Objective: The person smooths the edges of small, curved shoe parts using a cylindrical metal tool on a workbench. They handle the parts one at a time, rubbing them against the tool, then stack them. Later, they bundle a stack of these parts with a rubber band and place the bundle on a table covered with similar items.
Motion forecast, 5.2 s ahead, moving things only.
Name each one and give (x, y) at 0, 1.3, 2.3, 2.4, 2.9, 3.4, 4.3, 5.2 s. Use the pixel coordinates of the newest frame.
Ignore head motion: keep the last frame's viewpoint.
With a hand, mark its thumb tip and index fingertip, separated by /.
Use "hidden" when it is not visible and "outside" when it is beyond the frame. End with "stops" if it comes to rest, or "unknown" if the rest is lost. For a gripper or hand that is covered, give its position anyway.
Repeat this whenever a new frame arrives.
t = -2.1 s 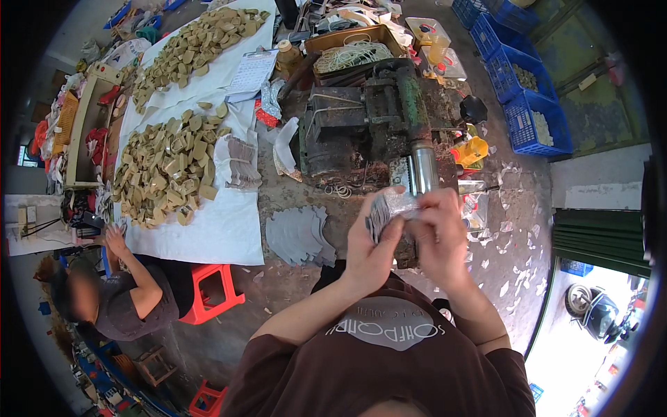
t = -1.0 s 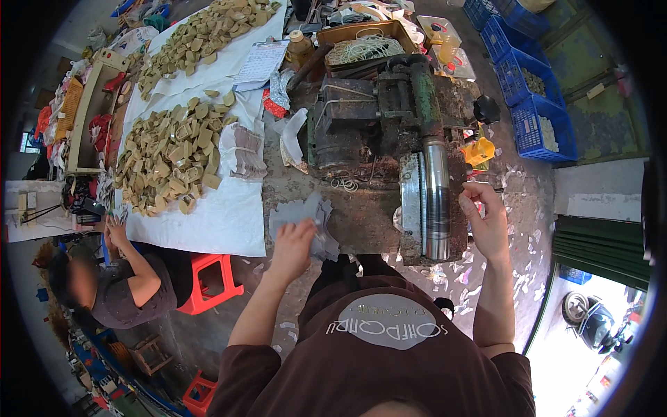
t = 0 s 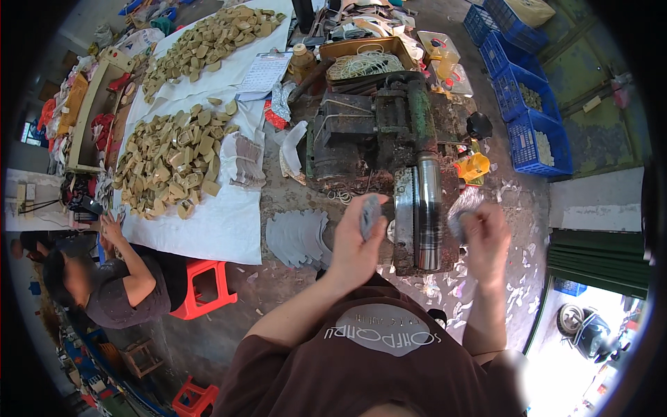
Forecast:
handful of curved grey shoe parts: (369, 216) (336, 235) (405, 243) (402, 241) (310, 256) (368, 238) (385, 224) (293, 220)
curved silver-grey shoe part: hidden hidden (442, 229) (440, 230) (320, 235) hidden hidden hidden
curved silver-grey shoe part: hidden hidden hidden hidden hidden hidden (432, 216) (323, 209)
left hand: (386, 225)/(387, 204) (348, 246)/(351, 218) (398, 250)/(410, 222) (393, 248)/(404, 221) (298, 264)/(311, 249) (385, 245)/(398, 218) (399, 224)/(396, 205) (299, 231)/(303, 208)
right hand: (460, 220)/(466, 212) (428, 232)/(433, 218) (455, 212)/(456, 207) (455, 211)/(457, 206) (456, 209)/(460, 198) (398, 240)/(405, 225) (437, 229)/(447, 224) (456, 216)/(460, 204)

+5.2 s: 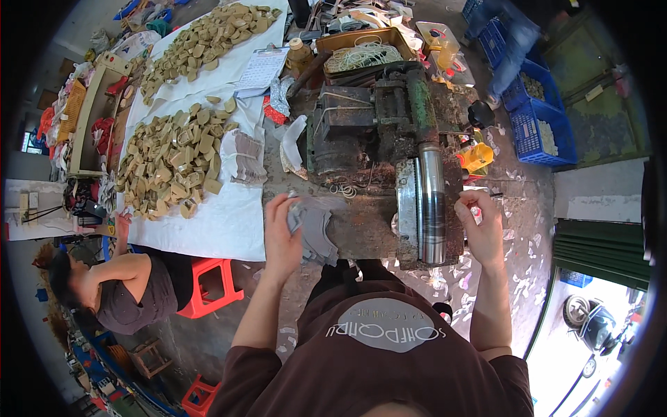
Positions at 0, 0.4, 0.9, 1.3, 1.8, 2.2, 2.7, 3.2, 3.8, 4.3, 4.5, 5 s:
handful of curved grey shoe parts: (293, 217) (311, 251) (388, 227) (371, 219) (358, 225) (307, 254) (366, 235) (357, 211) (337, 225) (291, 255) (314, 231) (384, 223)
curved silver-grey shoe part: (323, 204) (317, 228) hidden hidden hidden hidden hidden hidden hidden hidden hidden hidden
curved silver-grey shoe part: hidden hidden hidden (463, 197) (390, 225) (318, 229) hidden hidden hidden hidden hidden hidden
curved silver-grey shoe part: hidden hidden hidden hidden hidden hidden hidden (454, 194) (379, 219) (317, 232) hidden hidden
left hand: (300, 228)/(302, 205) (306, 261)/(315, 247) (404, 233)/(411, 206) (378, 229)/(382, 208) (357, 233)/(363, 208) (294, 262)/(305, 247) (383, 243)/(391, 213) (372, 221)/(374, 203) (340, 232)/(348, 210) (289, 265)/(297, 253) (320, 244)/(326, 221) (398, 224)/(393, 195)
right hand: (459, 207)/(462, 196) (457, 207)/(461, 196) (401, 231)/(409, 223) (475, 203)/(477, 198) (456, 207)/(458, 200) (456, 205)/(458, 192) (387, 238)/(393, 225) (473, 206)/(474, 201) (463, 204)/(466, 188) (462, 199)/(465, 185) (435, 218)/(439, 208) (431, 223)/(434, 215)

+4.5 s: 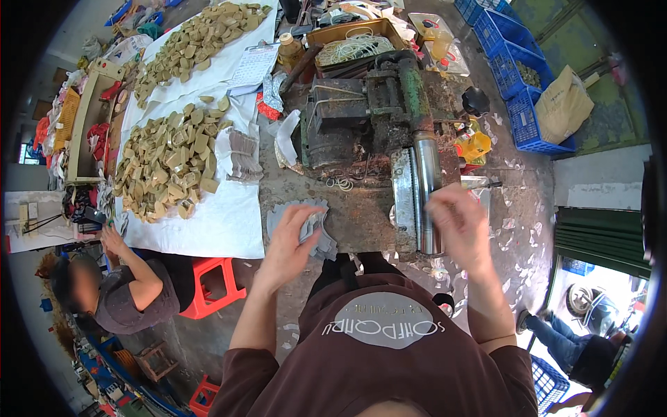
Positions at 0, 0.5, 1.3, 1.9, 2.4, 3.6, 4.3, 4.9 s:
handful of curved grey shoe parts: (310, 226) (379, 214) (308, 213) (304, 230) (394, 213) (276, 254) (387, 216) (410, 232)
curved silver-grey shoe part: hidden (407, 205) (350, 207) (320, 225) hidden hidden hidden hidden
curved silver-grey shoe part: hidden hidden hidden hidden hidden hidden (409, 206) (449, 221)
left hand: (316, 239)/(321, 215) (393, 215)/(387, 185) (314, 224)/(315, 199) (303, 240)/(311, 222) (411, 215)/(413, 190) (278, 263)/(287, 248) (400, 217)/(406, 193) (398, 241)/(409, 211)
right hand: (431, 208)/(435, 197) (428, 213)/(430, 204) (452, 197)/(455, 184) (432, 203)/(434, 190) (411, 216)/(416, 209) (453, 190)/(455, 178) (401, 218)/(407, 211) (454, 206)/(452, 201)

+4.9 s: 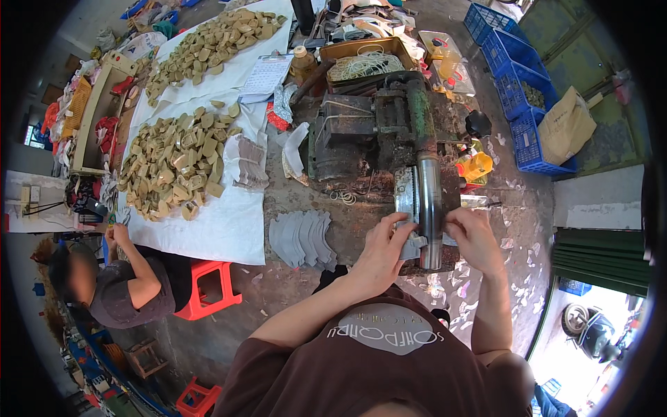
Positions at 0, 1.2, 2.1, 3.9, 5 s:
handful of curved grey shoe parts: (411, 247) (367, 229) (401, 232) (394, 243) (310, 227)
left hand: (399, 255)/(411, 227) (378, 236)/(391, 213) (417, 233)/(411, 215) (384, 248)/(397, 223) (318, 234)/(322, 216)
right hand: (454, 225)/(452, 220) (391, 240)/(393, 226) (406, 235)/(416, 234) (460, 219)/(460, 215) (408, 241)/(412, 222)

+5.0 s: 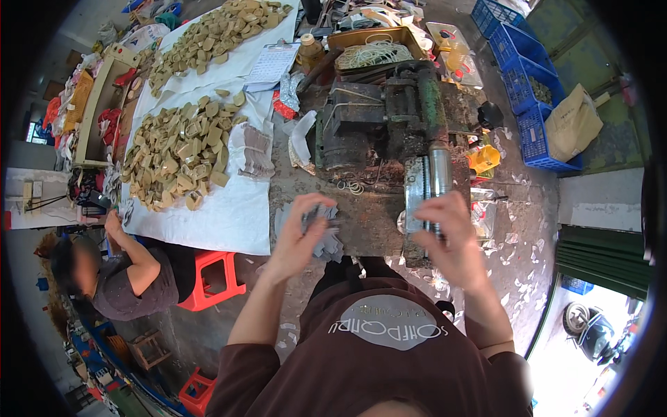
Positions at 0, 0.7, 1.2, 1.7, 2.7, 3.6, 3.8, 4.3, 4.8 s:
handful of curved grey shoe parts: (316, 218) (385, 218) (316, 211) (378, 258) (398, 263) (293, 208) (349, 223) (357, 204) (416, 232)
curved silver-grey shoe part: hidden (462, 209) (406, 220) (395, 206) (400, 220) hidden hidden hidden hidden
curved silver-grey shoe part: hidden hidden hidden hidden hidden hidden hidden (410, 214) (452, 222)
left hand: (324, 225)/(328, 206) (389, 226)/(392, 201) (327, 226)/(333, 205) (362, 256)/(391, 238) (387, 268)/(406, 245) (298, 216)/(310, 204) (336, 210)/(362, 198) (371, 210)/(377, 194) (398, 243)/(417, 214)
right hand: (416, 232)/(421, 212) (472, 208)/(474, 207) (467, 204)/(469, 194) (468, 201)/(472, 191) (465, 198)/(468, 188) (470, 210)/(471, 202) (397, 237)/(401, 218) (429, 217)/(432, 210) (457, 208)/(459, 203)

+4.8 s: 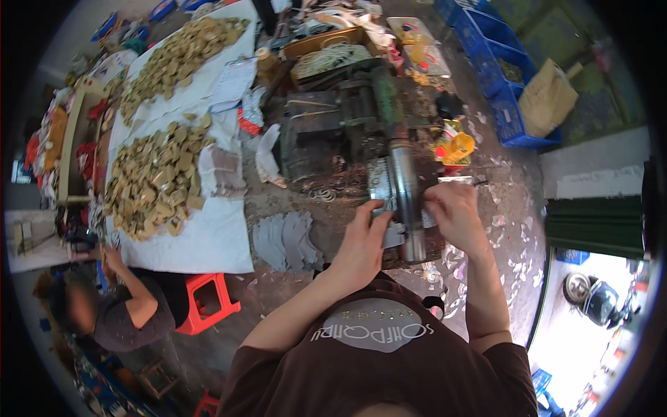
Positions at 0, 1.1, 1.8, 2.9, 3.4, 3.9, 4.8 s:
handful of curved grey shoe parts: (391, 232) (325, 229) (389, 236) (319, 230) (341, 213) (387, 231) (305, 231)
curved silver-grey shoe part: hidden hidden hidden hidden (396, 202) (429, 214) hidden
left hand: (374, 246)/(389, 215) (331, 229)/(347, 212) (378, 244)/(387, 216) (323, 234)/(331, 215) (346, 212)/(351, 203) (373, 246)/(384, 218) (305, 235)/(315, 219)
right hand: (431, 204)/(432, 198) (363, 238)/(367, 222) (445, 205)/(444, 201) (386, 230)/(387, 214) (410, 211)/(415, 204) (432, 198)/(434, 191) (396, 224)/(400, 207)

